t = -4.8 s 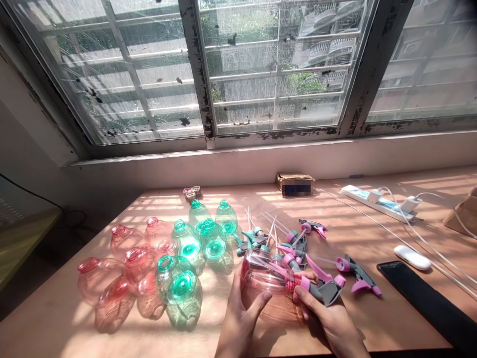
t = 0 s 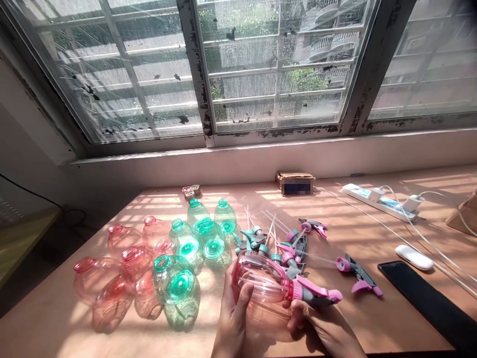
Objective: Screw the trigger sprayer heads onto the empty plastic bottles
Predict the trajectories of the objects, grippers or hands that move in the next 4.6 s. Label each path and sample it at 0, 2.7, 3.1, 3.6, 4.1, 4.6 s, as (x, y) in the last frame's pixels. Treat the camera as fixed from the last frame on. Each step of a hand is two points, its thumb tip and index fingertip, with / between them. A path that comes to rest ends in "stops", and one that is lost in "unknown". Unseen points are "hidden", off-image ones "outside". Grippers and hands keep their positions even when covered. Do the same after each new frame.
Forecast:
pink translucent bottle: (259, 280) hidden (346, 204) stops
pink and gray sprayer head: (314, 293) hidden (354, 176) stops
pink and gray sprayer head: hidden (284, 275) (284, 275) (279, 276) (310, 261) (332, 265)
green translucent bottle: (174, 278) (174, 278) (174, 278) (174, 278) (174, 278) (183, 276)
left hand: (244, 277)/(241, 257) (274, 301)/(272, 280) (275, 302)/(272, 280) (265, 292)/(266, 274) (195, 287)/(169, 282) (201, 271)/(162, 265)

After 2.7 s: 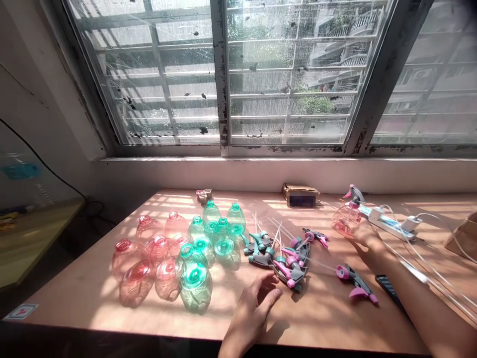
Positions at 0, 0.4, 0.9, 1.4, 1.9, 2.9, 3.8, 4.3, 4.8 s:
pink translucent bottle: (162, 259) (162, 259) (162, 259) (162, 259) (162, 259) (173, 259) (297, 292) (275, 283) (277, 277)
pink and gray sprayer head: (289, 272) (289, 272) (284, 273) (312, 263) (332, 268) (333, 267) (360, 280) (380, 284) (377, 284)
green translucent bottle: (192, 267) (192, 267) (192, 267) (192, 267) (201, 263) (228, 257) stops
left hand: (280, 292)/(277, 276) (280, 293)/(278, 276) (272, 284)/(273, 270) (218, 266)/(199, 259) (218, 259)/(185, 251) (186, 256)/(151, 252) (312, 322)/(284, 262) (275, 294)/(271, 258) (274, 287)/(273, 260)

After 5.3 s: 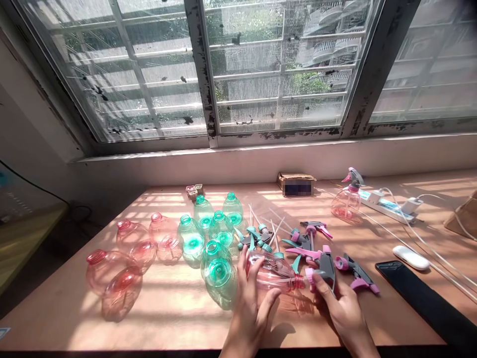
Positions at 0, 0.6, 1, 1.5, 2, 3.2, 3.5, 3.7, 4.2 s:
pink translucent bottle: (273, 274) (267, 272) (265, 273) (268, 271) (262, 272) stops
pink and gray sprayer head: (323, 271) (320, 277) (320, 283) (322, 283) (315, 291) (317, 286) (322, 283) (318, 284) (318, 284)
left hand: (272, 287)/(263, 258) (270, 285)/(245, 253) (270, 289)/(238, 252) (268, 282)/(247, 252) (263, 276)/(243, 251) (267, 279)/(245, 251) (268, 281)/(246, 252) (262, 276)/(245, 253) (265, 278)/(244, 252)
right hand: (312, 276)/(311, 273) (303, 281)/(304, 279) (292, 285)/(297, 284) (296, 280)/(300, 286) (293, 283)/(289, 275) (292, 283)/(289, 277) (296, 277)/(295, 284) (297, 277)/(293, 277) (294, 281)/(291, 278)

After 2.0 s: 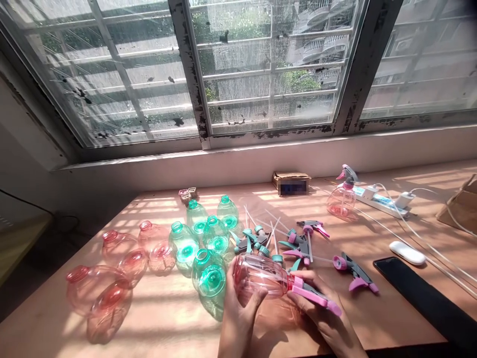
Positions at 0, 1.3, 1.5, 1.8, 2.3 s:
pink and gray sprayer head: (315, 296) (316, 290) (322, 287) (318, 288) (317, 289)
right hand: (291, 289)/(287, 280) (291, 289)/(287, 282) (294, 282)/(293, 289) (295, 283)/(292, 282) (292, 287)/(289, 283)

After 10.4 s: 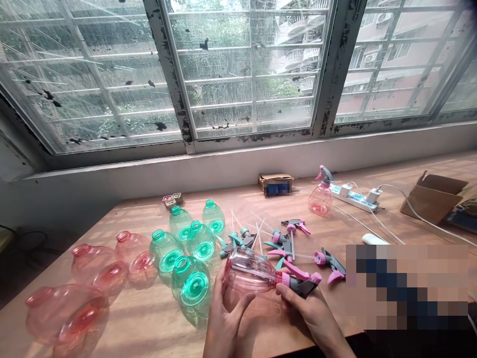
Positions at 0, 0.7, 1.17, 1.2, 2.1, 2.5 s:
right hand: (278, 282)/(278, 287) (276, 285)/(276, 282) (276, 282)/(278, 285) (276, 283)/(277, 282) (273, 291)/(271, 283) (279, 281)/(275, 273)

